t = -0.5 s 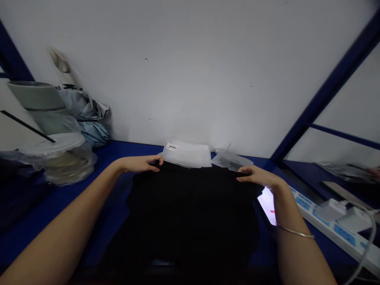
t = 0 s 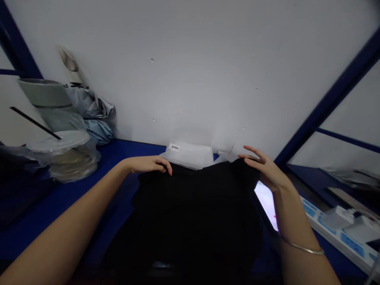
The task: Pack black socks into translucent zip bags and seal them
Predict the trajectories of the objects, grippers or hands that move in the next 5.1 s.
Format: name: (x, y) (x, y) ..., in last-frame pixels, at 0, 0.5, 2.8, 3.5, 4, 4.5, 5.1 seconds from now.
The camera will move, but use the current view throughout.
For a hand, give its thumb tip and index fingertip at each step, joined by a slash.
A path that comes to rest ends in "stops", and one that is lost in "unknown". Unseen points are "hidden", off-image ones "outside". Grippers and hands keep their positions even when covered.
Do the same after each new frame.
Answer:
black fabric sock: (196, 188) (189, 188) (190, 181) (185, 183) (185, 183) (194, 176) (237, 156)
right hand: (242, 159)/(241, 147) (203, 187)/(191, 183) (182, 208)/(165, 192) (199, 190)/(177, 189) (188, 194)/(176, 193) (201, 183)/(190, 175) (234, 162)/(246, 155)

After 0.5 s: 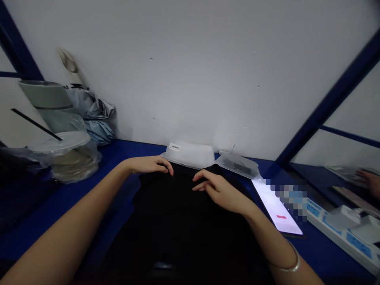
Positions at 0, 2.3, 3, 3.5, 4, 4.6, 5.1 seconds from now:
black fabric sock: (190, 188) (191, 181) (186, 183) (185, 183) (195, 176) (239, 155) (218, 166)
right hand: (204, 187)/(192, 183) (183, 209)/(165, 193) (200, 190)/(178, 189) (189, 195)/(176, 193) (202, 183)/(191, 175) (235, 161)/(248, 154) unknown

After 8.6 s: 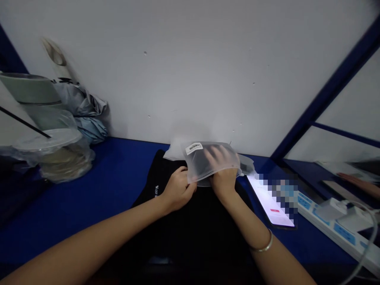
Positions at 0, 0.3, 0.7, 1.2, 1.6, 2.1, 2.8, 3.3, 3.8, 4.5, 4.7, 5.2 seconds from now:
black fabric sock: (208, 162) (191, 163) (190, 162) (191, 157) (189, 156) (188, 156) (188, 158) (186, 157) stops
translucent zip bag: (211, 162) (194, 159) (188, 158) (190, 153) (189, 153) (188, 154) (187, 156) (186, 156) stops
left hand: (197, 178)/(196, 195) (181, 161)/(188, 173) (168, 156)/(175, 163) (202, 180)/(205, 166) (193, 168)/(199, 167) (195, 172)/(199, 172) (199, 173)/(200, 159) (185, 164)/(194, 163) (202, 176)/(206, 175) (201, 172)/(202, 169) (200, 172)/(202, 168) (198, 169)/(200, 165)
right hand: (211, 163)/(204, 149) (203, 174)/(192, 161) (206, 175)/(204, 160) (214, 165)/(210, 164) (208, 167)/(208, 161) (200, 173)/(199, 158) (201, 170)/(197, 166) (199, 172)/(195, 167) (202, 172)/(194, 174) stops

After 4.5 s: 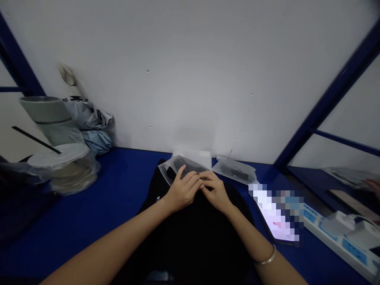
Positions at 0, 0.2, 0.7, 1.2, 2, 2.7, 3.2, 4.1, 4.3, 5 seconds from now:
left hand: (201, 185)/(202, 182) (200, 185)/(202, 181) (198, 182)/(200, 178) (194, 181)/(198, 170) (201, 188)/(205, 183) (197, 184)/(203, 180) (196, 181)/(199, 178) (192, 181)/(195, 170) (191, 179)/(194, 171) (193, 180)/(194, 179)
right hand: (201, 184)/(194, 185) (200, 183)/(195, 185) (200, 183)/(195, 186) (207, 178)/(202, 180) (202, 184)/(195, 182) (203, 183)/(194, 176) (203, 183)/(194, 176) (212, 176)/(204, 173) (213, 176)/(205, 175) (204, 182)/(198, 182)

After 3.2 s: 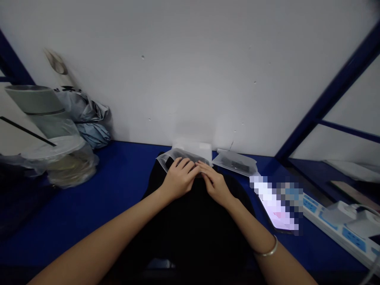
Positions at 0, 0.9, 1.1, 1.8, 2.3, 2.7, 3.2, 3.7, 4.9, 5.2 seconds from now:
black fabric sock: (184, 162) (190, 162) stops
translucent zip bag: (183, 161) (189, 162) stops
left hand: (195, 173)/(199, 170) (191, 173)/(195, 162) (191, 171)/(193, 162) (193, 172)/(194, 171) (195, 174)/(199, 170) (192, 171)/(192, 171) (184, 168)/(189, 167) (187, 170)/(191, 167) (184, 172)/(187, 175) (186, 171)/(189, 169)
right hand: (203, 174)/(193, 168) (212, 168)/(203, 164) (213, 168)/(205, 167) (204, 174)/(198, 174) (204, 174)/(197, 174) (204, 174)/(199, 176) (211, 171)/(204, 173) (207, 172)/(204, 172) (204, 178)/(198, 176) (204, 177)/(199, 174)

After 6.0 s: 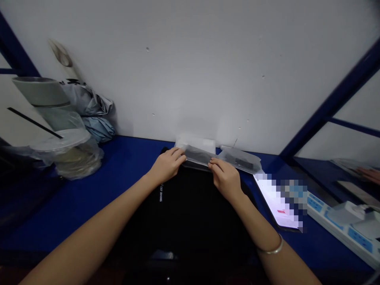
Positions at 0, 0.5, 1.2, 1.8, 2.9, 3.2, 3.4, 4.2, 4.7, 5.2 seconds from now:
black fabric sock: (198, 157) (199, 157) (237, 140) (241, 149) (233, 144) stops
translucent zip bag: (197, 157) (197, 157) (235, 140) (241, 150) (234, 145) stops
black fabric sock with white logo: (191, 208) (191, 208) (191, 208) (191, 208) (191, 208) (191, 208) (191, 206) (193, 197) (195, 194) (196, 195)
left hand: (179, 159)/(184, 160) (169, 154)/(173, 155) (178, 156)/(180, 146) (179, 159)/(183, 153) (186, 166)/(180, 172) (192, 190)/(181, 192) (178, 228)/(189, 208) (166, 176)/(165, 180) (173, 166)/(164, 171) (175, 178)/(178, 167)
right hand: (213, 167)/(207, 166) (218, 164)/(213, 166) (245, 155)/(240, 147) (239, 163)/(252, 151) (209, 232)/(208, 209) (204, 221)/(203, 220) (205, 192)/(206, 196) (226, 191)/(219, 185) (227, 183)/(226, 181) unknown

